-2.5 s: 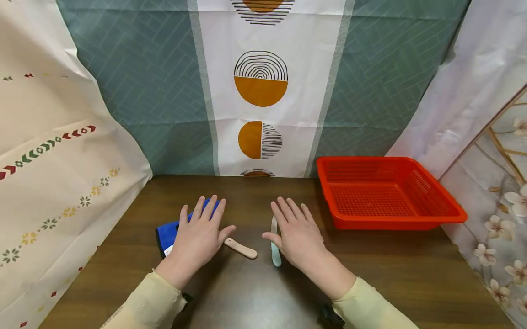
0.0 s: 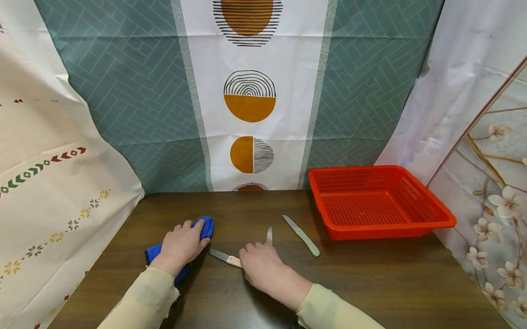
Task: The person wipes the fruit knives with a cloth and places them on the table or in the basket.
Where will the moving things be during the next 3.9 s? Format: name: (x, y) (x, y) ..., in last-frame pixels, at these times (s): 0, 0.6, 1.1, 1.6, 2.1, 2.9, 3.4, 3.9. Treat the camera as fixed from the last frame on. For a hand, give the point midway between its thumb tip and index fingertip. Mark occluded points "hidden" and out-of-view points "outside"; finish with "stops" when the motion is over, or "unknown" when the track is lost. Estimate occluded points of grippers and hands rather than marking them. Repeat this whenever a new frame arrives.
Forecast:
blue cloth: (181, 242) (183, 243) (184, 243) (199, 237) (211, 230) (228, 226) stops
fruit knife with pale pink handle: (231, 260) (249, 258) (258, 242) (267, 224) (270, 222) (270, 224) stops
left hand: (203, 232) (203, 234) (202, 232) (215, 221) (226, 221) (252, 228) (253, 231) (252, 233)
right hand: (244, 266) (257, 267) (266, 250) (274, 234) (276, 233) (276, 235) stops

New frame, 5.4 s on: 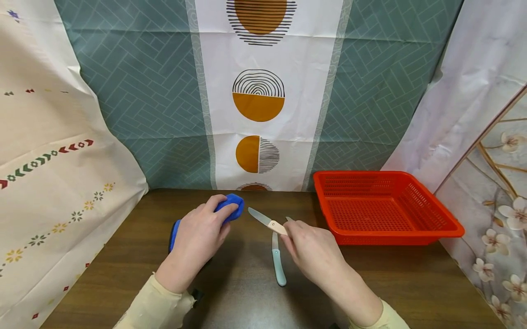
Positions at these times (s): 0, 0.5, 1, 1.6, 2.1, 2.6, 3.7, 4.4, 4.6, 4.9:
blue cloth: (212, 218) (232, 222) (242, 228) (237, 226) (230, 223) (223, 221) (239, 227) (241, 229) (239, 228) (234, 226)
left hand: (232, 215) (252, 226) (261, 235) (255, 231) (248, 227) (239, 222) (258, 235) (259, 237) (258, 235) (254, 231)

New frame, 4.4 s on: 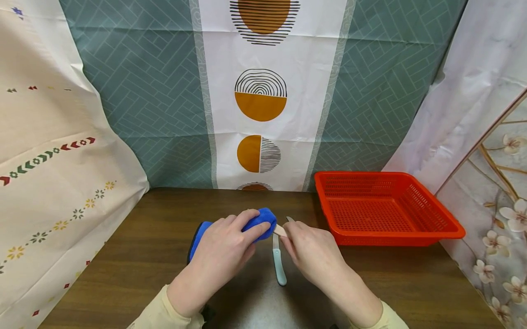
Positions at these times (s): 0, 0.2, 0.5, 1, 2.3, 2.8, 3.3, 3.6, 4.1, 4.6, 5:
blue cloth: (242, 228) (241, 227) (236, 226) (229, 222) (220, 215) (219, 215) (219, 215) (220, 215) (220, 215) stops
fruit knife with pale pink handle: (278, 229) (276, 228) (275, 227) (275, 228) (278, 220) (282, 215) (284, 218) (285, 219) (286, 220) (284, 217) (283, 217)
left hand: (261, 237) (259, 234) (255, 231) (248, 225) (235, 213) stops
right hand: (280, 238) (281, 238) (281, 239) (281, 239) (284, 229) (288, 224) stops

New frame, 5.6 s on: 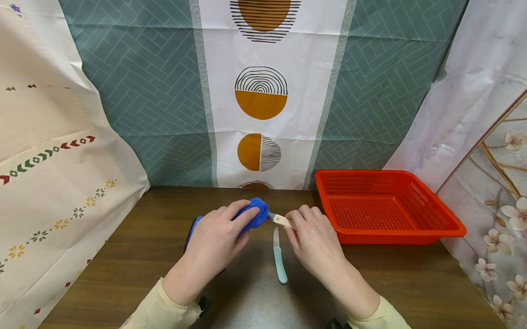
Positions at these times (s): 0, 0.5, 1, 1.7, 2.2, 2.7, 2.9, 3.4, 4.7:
blue cloth: (235, 220) (240, 224) (242, 225) (237, 222) (230, 219) (223, 216) (218, 215) (213, 212) (219, 210)
left hand: (252, 221) (258, 229) (260, 231) (255, 228) (247, 222) (239, 216) (234, 214) (229, 208) (235, 208)

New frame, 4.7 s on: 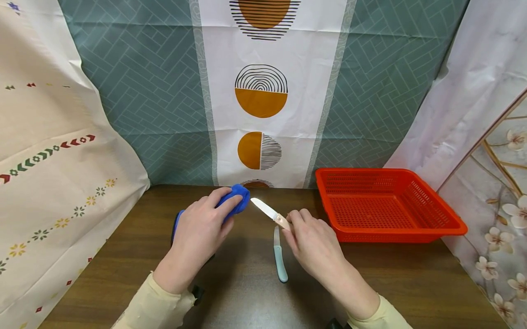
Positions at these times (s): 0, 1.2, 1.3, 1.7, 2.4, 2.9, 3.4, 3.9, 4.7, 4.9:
blue cloth: (219, 209) (248, 222) (248, 222) (238, 217) (222, 212) (218, 208) (241, 218) (247, 223) (230, 214) (226, 213)
left hand: (235, 207) (265, 229) (265, 230) (256, 223) (239, 210) (233, 205) (257, 223) (265, 230) (247, 215) (243, 213)

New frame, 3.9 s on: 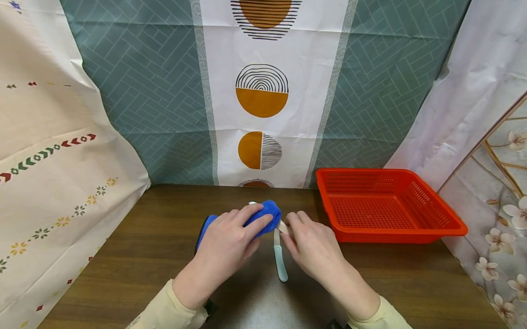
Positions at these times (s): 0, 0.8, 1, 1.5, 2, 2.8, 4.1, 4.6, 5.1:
blue cloth: (247, 223) (230, 213) (227, 213) (220, 211) (220, 212) (224, 217) (226, 221) stops
fruit knife with pale pink handle: (281, 225) (277, 223) (277, 223) (279, 220) (303, 209) (349, 194) hidden (343, 215) hidden
left hand: (265, 230) (247, 215) (243, 213) (235, 207) (235, 209) (239, 214) (242, 219) stops
right hand: (283, 233) (282, 234) (282, 233) (284, 232) (307, 221) (350, 205) unknown

